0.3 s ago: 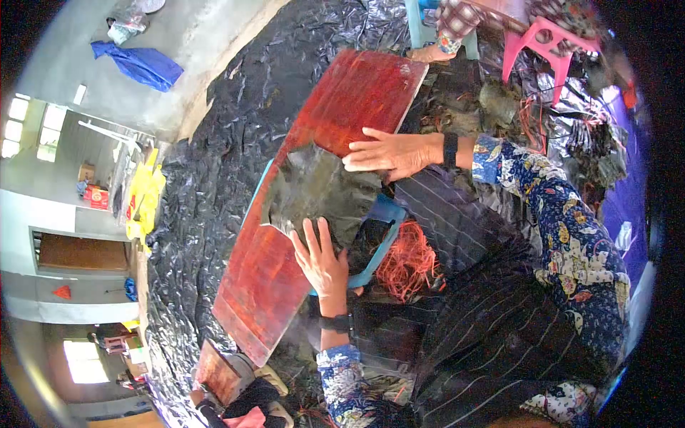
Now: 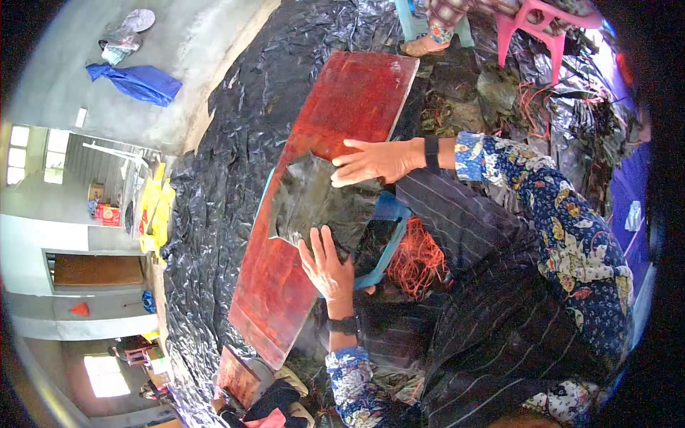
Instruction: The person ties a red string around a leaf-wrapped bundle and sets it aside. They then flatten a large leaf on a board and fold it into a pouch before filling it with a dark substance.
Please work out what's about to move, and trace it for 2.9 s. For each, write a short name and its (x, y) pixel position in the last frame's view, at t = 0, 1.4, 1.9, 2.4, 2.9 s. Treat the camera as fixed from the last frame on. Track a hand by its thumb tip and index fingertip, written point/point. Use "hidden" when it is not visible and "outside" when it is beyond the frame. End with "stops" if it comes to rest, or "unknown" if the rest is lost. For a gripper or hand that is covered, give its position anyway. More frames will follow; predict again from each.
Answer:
large dark green leaf: (323, 203) (311, 239) (314, 238) (309, 243) (302, 239)
left hand: (344, 255)/(326, 228) (269, 266)/(258, 265) (293, 249)/(270, 239) (309, 253)/(272, 241) (318, 259)/(279, 244)
right hand: (377, 180)/(337, 184) (287, 204)/(298, 192) (297, 200)/(299, 188) (309, 226)/(278, 211) (341, 242)/(302, 224)

